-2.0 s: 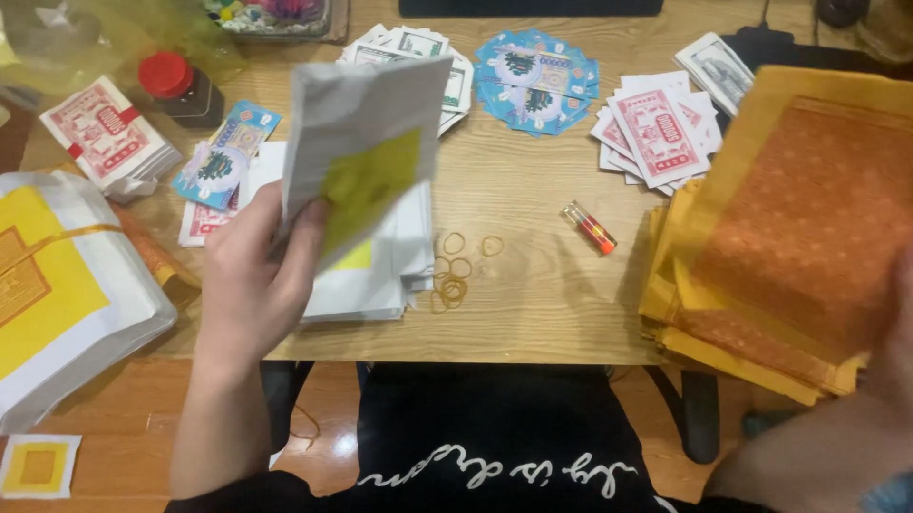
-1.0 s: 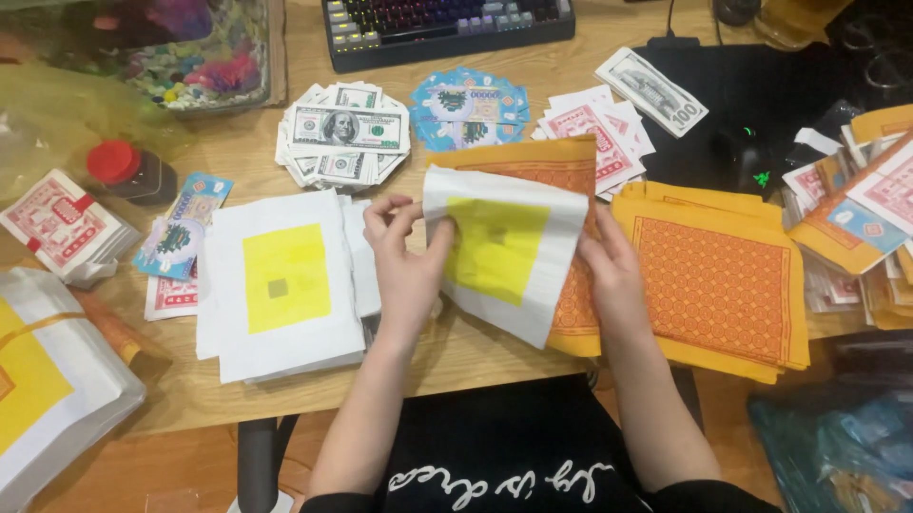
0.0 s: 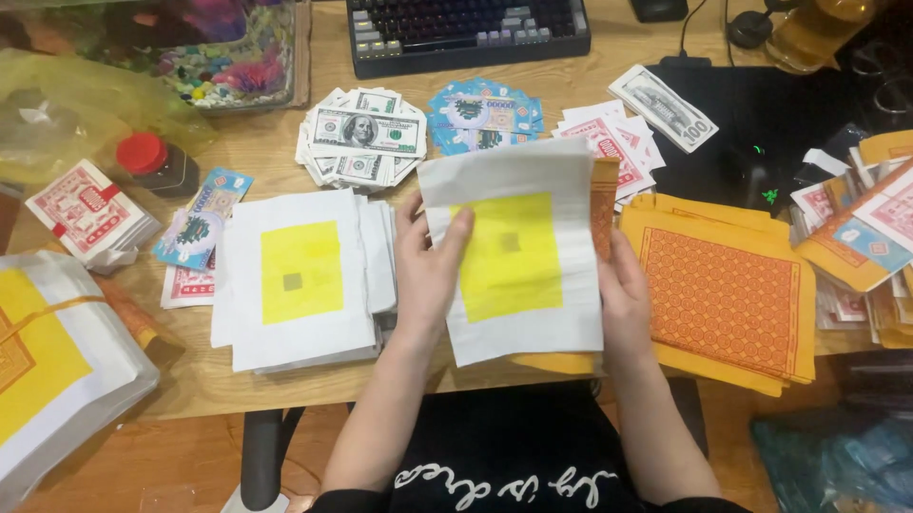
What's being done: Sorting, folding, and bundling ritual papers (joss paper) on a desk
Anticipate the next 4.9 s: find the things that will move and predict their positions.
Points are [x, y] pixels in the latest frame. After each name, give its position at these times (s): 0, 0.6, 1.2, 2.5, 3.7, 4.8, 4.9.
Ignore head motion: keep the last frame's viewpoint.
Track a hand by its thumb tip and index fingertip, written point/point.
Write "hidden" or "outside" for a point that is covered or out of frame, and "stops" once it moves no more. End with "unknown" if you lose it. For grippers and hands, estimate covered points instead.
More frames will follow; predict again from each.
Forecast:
white joss paper with yellow square: [511, 254] [523, 270] [518, 274] [535, 299] [562, 349] hidden hidden
orange patterned joss paper: [603, 207] [618, 210] [607, 203] [570, 261] [544, 308] [524, 283] [518, 288]
left hand: [476, 220]/[469, 216] [493, 228]/[485, 230] [490, 232]/[460, 209] [509, 259]/[487, 195] [450, 317]/[474, 294] [518, 275]/[516, 261] [519, 278]/[523, 264]
right hand: [598, 264]/[601, 226] [600, 266]/[595, 227] [588, 270]/[580, 237] [672, 299]/[580, 244] [611, 286]/[569, 264] [563, 192]/[531, 164] [541, 192]/[524, 153]

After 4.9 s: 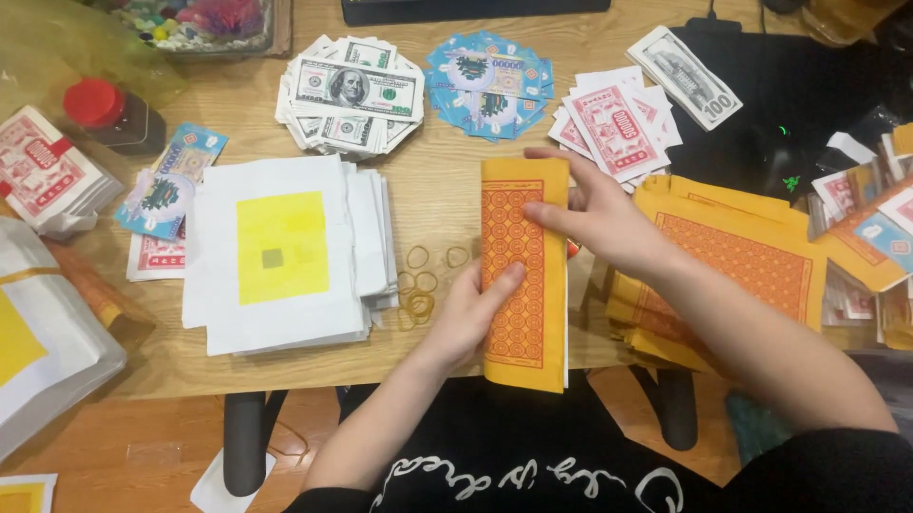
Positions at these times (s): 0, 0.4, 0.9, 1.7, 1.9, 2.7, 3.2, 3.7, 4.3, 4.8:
orange patterned joss paper: [524, 274] [475, 264] [469, 261] [450, 268] [449, 266] [450, 267] [422, 258] [431, 254] [446, 265] [467, 267]
blue joss banknote: [489, 73] [472, 70] [467, 68] [435, 258] [436, 253] [434, 257] [408, 262] [423, 253] [437, 255] [459, 230]
imitation hundred-dollar bill: [357, 88] [357, 88] [357, 88] [357, 88] [357, 88] [338, 63] [441, 215] [465, 228] [485, 243] [513, 192]
red and white joss banknote: [615, 130] [615, 130] [615, 130] [615, 130] [615, 130] [615, 130] [615, 130] [603, 124] [631, 104] [527, 260]
left hand: [525, 264]/[529, 246] [466, 257]/[475, 249] [463, 249]/[471, 239] [424, 232]/[445, 229] [431, 251]/[442, 233] [433, 259]/[438, 240] [404, 258]/[403, 224] [417, 258]/[406, 222] [425, 252]/[425, 222] [449, 251]/[455, 217]
right hand: [556, 169]/[537, 121] [498, 91]/[486, 74] [498, 74]/[493, 61] [470, 258]/[434, 259] [459, 207]/[406, 182] [369, 71]/[349, 62] [452, 249]/[425, 221] [575, 124]/[587, 108] [611, 128]/[611, 116] [537, 288]/[485, 252]

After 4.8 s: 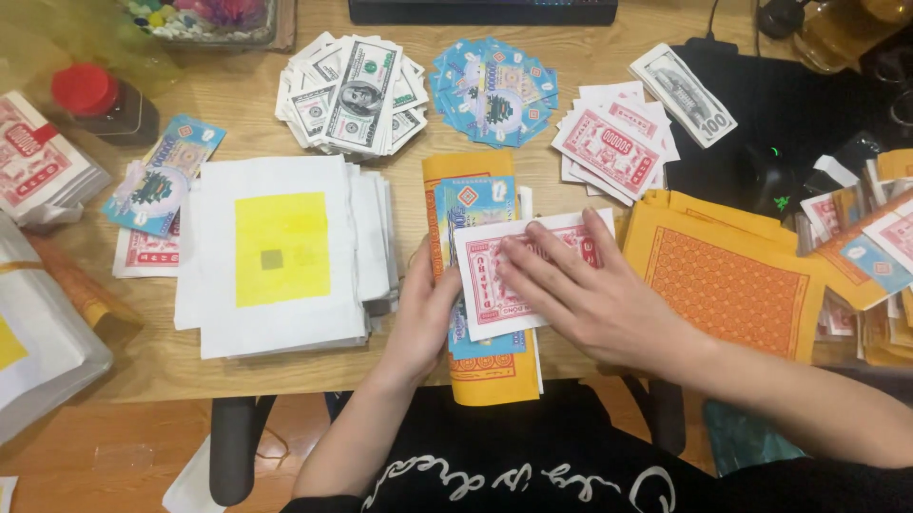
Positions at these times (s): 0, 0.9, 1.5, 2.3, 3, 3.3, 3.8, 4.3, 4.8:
orange patterned joss paper: [481, 278] [497, 291] [495, 324] [484, 310] [379, 304] [453, 311] [458, 316] [489, 325] [494, 335]
blue joss banknote: [478, 242] [502, 288] [496, 298] [490, 310] [399, 343] [442, 291] [447, 291] [487, 305] [489, 314]
red and white joss banknote: [535, 271] [510, 317] [559, 286] [497, 331] [411, 325] [462, 325] [466, 330] [492, 335] [495, 350]
left hand: [464, 262]/[470, 227] [495, 305]/[481, 256] [502, 347]/[502, 314] [486, 330]/[486, 287] [365, 305]/[380, 275] [430, 295]/[440, 255] [438, 296]/[454, 263] [478, 304]/[488, 269] [493, 311]/[502, 284]
right hand: [552, 303]/[503, 265] [546, 301]/[539, 253] [535, 342]/[591, 273] [502, 321]/[524, 292] [460, 264]/[464, 259] [482, 263]/[482, 254] [477, 305]/[478, 302] [511, 301]/[507, 294] [531, 297]/[519, 303]

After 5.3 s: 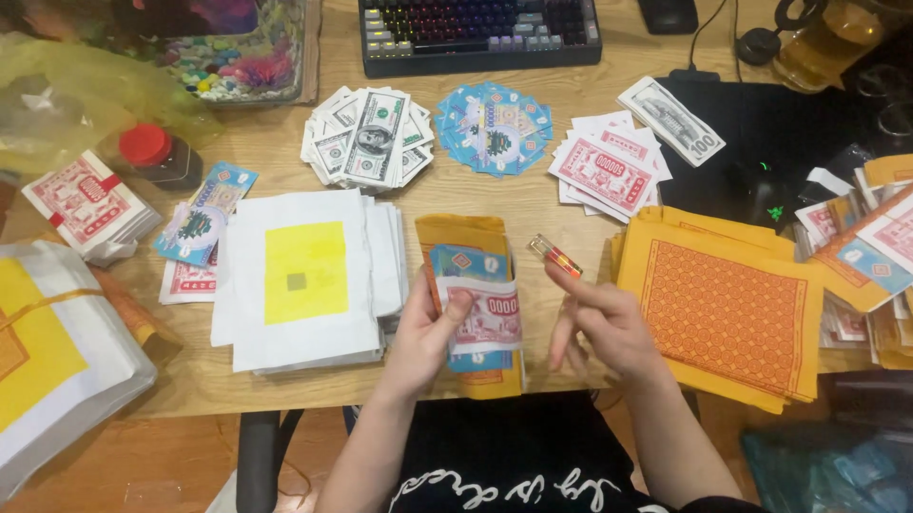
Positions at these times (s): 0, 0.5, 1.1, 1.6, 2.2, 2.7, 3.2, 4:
orange patterned joss paper: [471, 306] [506, 287] [491, 272] [556, 228] [635, 252] outside hidden hidden
blue joss banknote: [472, 285] [506, 283] [535, 241] [563, 201] [651, 234] outside hidden hidden
red and white joss banknote: [481, 313] [504, 304] [518, 247] [543, 248] [636, 273] outside hidden hidden
orange patterned joss paper: [722, 313] [722, 313] [722, 313] [722, 313] [722, 313] [722, 313] [722, 313] [707, 297]
left hand: [467, 296]/[468, 269] [499, 298]/[468, 255] [460, 331]/[484, 297] [503, 274]/[489, 214] [548, 304]/[538, 244] [480, 285]/[486, 256] [469, 294]/[478, 273] [257, 290]/[239, 266]
right hand: [570, 320]/[538, 279] [509, 290]/[516, 252] [527, 268]/[518, 259] [565, 235]/[563, 232] [660, 274]/[653, 257] outside unknown

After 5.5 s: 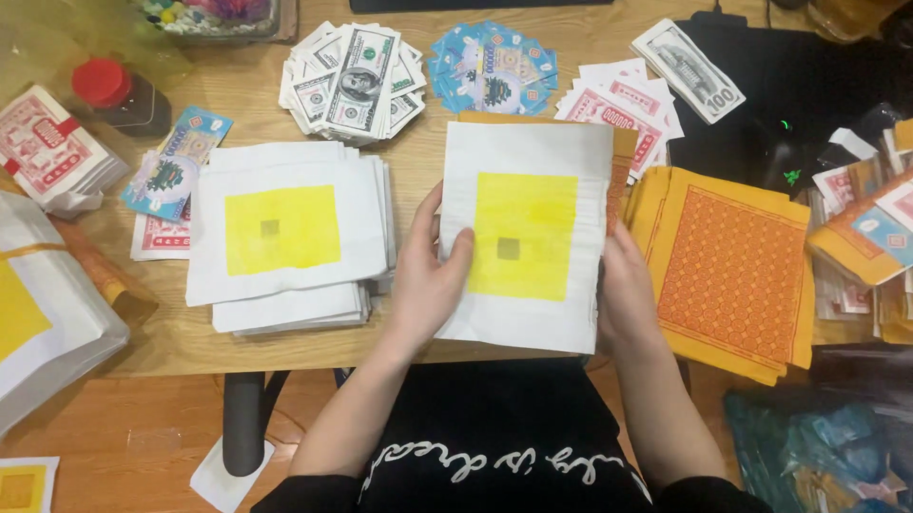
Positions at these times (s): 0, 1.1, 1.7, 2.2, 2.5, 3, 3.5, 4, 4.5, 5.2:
white joss paper with yellow square: [522, 237] [510, 251] [519, 274] [556, 347] [535, 265] [538, 335] [617, 355] [570, 330] [547, 290] hidden
orange patterned joss paper: [619, 171] [596, 187] [603, 214] [535, 249] [664, 242] [550, 286] [559, 338] [492, 328] [458, 314] [425, 241]
imitation hundred-dollar bill: [361, 78] [361, 78] [361, 78] [361, 78] [361, 78] [361, 78] [361, 78] [361, 78] [366, 103] [414, 56]
left hand: [472, 231]/[449, 176] [462, 219]/[441, 190] [452, 231]/[441, 213] [502, 322]/[511, 303] [468, 269]/[475, 242] [444, 275]/[467, 265] [511, 292]/[545, 291] [452, 308]/[479, 295] [416, 304]/[448, 287] [393, 231]/[411, 216]
right hand: [590, 237]/[588, 206] [575, 251]/[555, 217] [563, 263]/[557, 240] [583, 315]/[563, 311] [694, 259]/[629, 225] [623, 282]/[602, 252] [606, 273]/[569, 269] [412, 65]/[405, 80] [341, 99]/[363, 84] [444, 62]/[437, 59]

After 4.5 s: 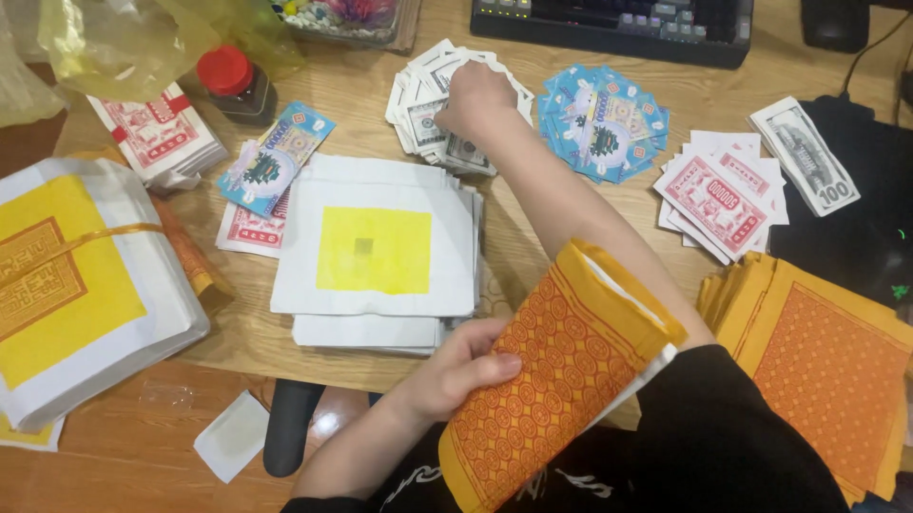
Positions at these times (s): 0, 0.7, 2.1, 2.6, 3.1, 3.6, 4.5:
orange patterned joss paper: [553, 378] [520, 287] [512, 270] [504, 273] [486, 255] [508, 268] [509, 286]
imitation hundred-dollar bill: [464, 121] [576, 115] [517, 272] [508, 272] [489, 259] [487, 282] [495, 283]
blue joss banknote: [603, 123] [603, 123] [603, 123] [596, 117] [591, 106] [556, 257] [551, 252]
left hand: [520, 364]/[549, 348] [497, 275]/[511, 260] [506, 281]/[509, 245] [492, 277]/[497, 242] [476, 269]/[477, 228] [479, 278]/[483, 246] [488, 279]/[502, 254]
right hand: [442, 114]/[465, 103] [604, 125]/[603, 123] [705, 171]/[703, 166] [580, 91]/[614, 80] [618, 91]/[634, 73] [562, 259]/[547, 266] [702, 213]/[713, 169]

